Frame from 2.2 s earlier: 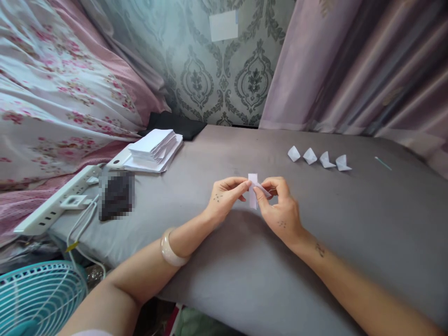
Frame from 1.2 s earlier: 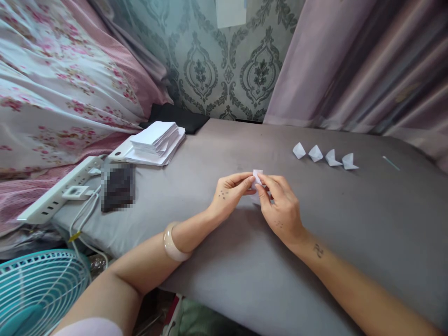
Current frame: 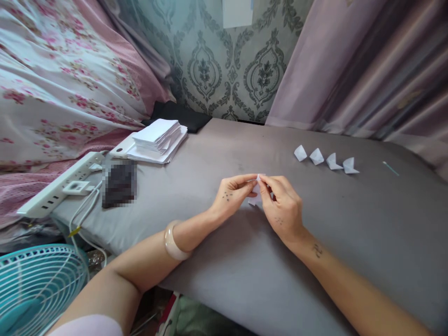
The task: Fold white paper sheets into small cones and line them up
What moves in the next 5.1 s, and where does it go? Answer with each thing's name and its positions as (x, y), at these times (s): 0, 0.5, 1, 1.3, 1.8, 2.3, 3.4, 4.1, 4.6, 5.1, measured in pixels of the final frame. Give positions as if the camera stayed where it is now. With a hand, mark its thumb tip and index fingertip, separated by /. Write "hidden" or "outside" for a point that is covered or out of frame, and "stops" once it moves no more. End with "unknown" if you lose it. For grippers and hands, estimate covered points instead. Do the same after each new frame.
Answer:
small folded white paper: (258, 190) (257, 191) (257, 193) (259, 193) (255, 194) (249, 195) (249, 197) (249, 196) (246, 198) (251, 197)
left hand: (260, 182)/(262, 177) (260, 183)/(262, 176) (260, 184)/(263, 178) (261, 184)/(264, 179) (260, 182)/(261, 180) (254, 175)/(255, 180) (254, 177)/(252, 181) (253, 180)/(251, 184) (252, 179)/(250, 181) (256, 177)/(253, 182)
right hand: (263, 184)/(258, 178) (263, 181)/(259, 180) (262, 181)/(259, 182) (262, 179)/(260, 184) (260, 178)/(258, 184) (253, 181)/(250, 184) (250, 185)/(252, 185) (250, 186)/(253, 179) (255, 189)/(247, 176) (261, 184)/(252, 181)

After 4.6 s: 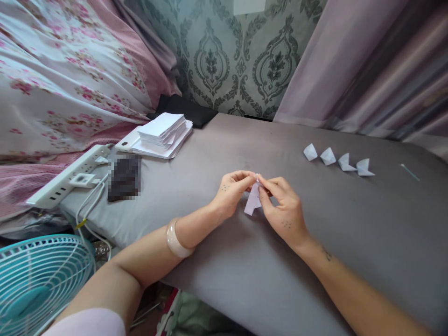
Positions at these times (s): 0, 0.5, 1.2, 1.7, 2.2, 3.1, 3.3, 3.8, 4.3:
small folded white paper: (253, 198) (258, 197) (257, 203) (268, 198) (275, 188) (268, 179) (267, 178) (265, 178) (265, 182)
left hand: (260, 178)/(258, 181) (265, 177)/(261, 182) (263, 181)/(259, 186) (262, 189)/(272, 183) (272, 190)/(272, 189) (266, 178)/(266, 175) stops
right hand: (263, 190)/(255, 176) (269, 184)/(259, 180) (259, 184)/(257, 188) (267, 183)/(269, 186) (263, 190)/(267, 193) (276, 184)/(273, 185) (274, 187)/(268, 180) (271, 187)/(265, 173) (271, 183)/(265, 177)

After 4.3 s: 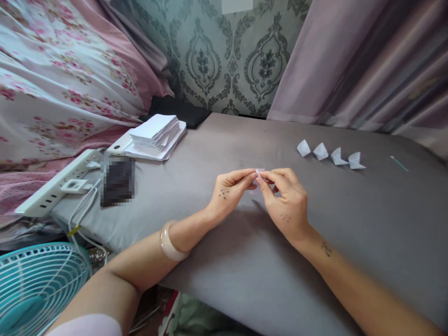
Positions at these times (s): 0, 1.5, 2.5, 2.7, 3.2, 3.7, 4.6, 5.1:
small folded white paper: (258, 179) (253, 190) (254, 195) (251, 193) (250, 192) (253, 194) (248, 195) (248, 194)
left hand: (260, 176)/(262, 172) (257, 176)/(258, 175) (258, 175)/(259, 179) (257, 174)/(256, 178) stops
right hand: (263, 180)/(258, 174) (260, 180)/(257, 176) (258, 179)/(256, 179) (256, 180)/(254, 184) (249, 183)/(252, 177) (253, 181)/(256, 176) (258, 188)/(249, 173) (262, 189)/(250, 173)

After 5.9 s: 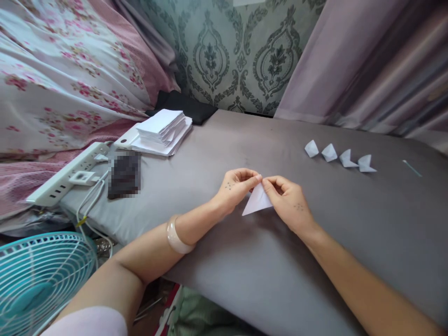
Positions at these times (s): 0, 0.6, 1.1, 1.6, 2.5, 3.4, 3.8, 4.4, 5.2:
small folded white paper: (258, 199) (258, 196) (282, 186) (280, 185) (273, 187) (270, 178) stops
left hand: (265, 177)/(261, 181) (264, 175)/(259, 179) (282, 177)/(274, 176) (282, 182)/(274, 181) (273, 190)/(271, 187) (262, 184)/(269, 174) (261, 182)/(269, 172) (261, 182)/(268, 166) (269, 184)/(275, 171)
right hand: (261, 181)/(258, 184) (259, 179)/(256, 182) (288, 171)/(282, 173) (288, 171)/(283, 173) (278, 173)/(271, 175) (272, 184)/(272, 168) (274, 183)/(273, 169) (273, 183)/(272, 183) (277, 184)/(267, 169)

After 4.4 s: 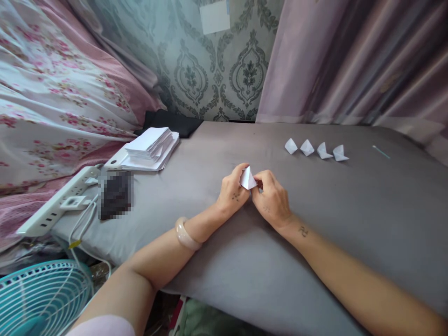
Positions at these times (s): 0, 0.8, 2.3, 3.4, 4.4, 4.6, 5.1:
small folded white paper: (249, 178) (251, 179) (250, 185) (252, 190) stops
left hand: (245, 182)/(249, 167) (250, 183)/(255, 170) (248, 179)/(247, 183) (245, 185)/(247, 188) (233, 193)/(247, 197) (233, 194)/(250, 198) (233, 195)/(252, 197)
right hand: (255, 182)/(253, 182) (259, 182)/(248, 170) (255, 179)/(254, 183) (256, 186)/(248, 184) (263, 192)/(249, 187) (263, 193)/(251, 191) (262, 199)/(249, 198)

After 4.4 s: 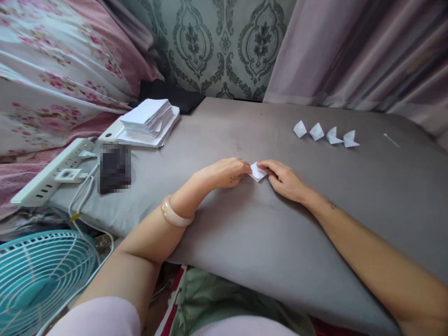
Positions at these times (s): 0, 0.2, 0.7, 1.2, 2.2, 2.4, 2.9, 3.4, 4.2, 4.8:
left hand: (239, 174)/(253, 179) (239, 174)/(256, 179) (239, 175)/(258, 178) (239, 177)/(253, 182) (255, 176)/(253, 175) (256, 173)/(251, 176) (249, 170)/(249, 174) (251, 168)/(249, 172) stops
right hand: (270, 174)/(255, 168) (270, 176)/(258, 173) (268, 181)/(255, 180) (268, 182)/(253, 180) (265, 181)/(257, 176) (263, 179)/(257, 174) (266, 172)/(261, 174) (267, 167)/(264, 172) (264, 167)/(268, 173) (265, 167)/(268, 174)

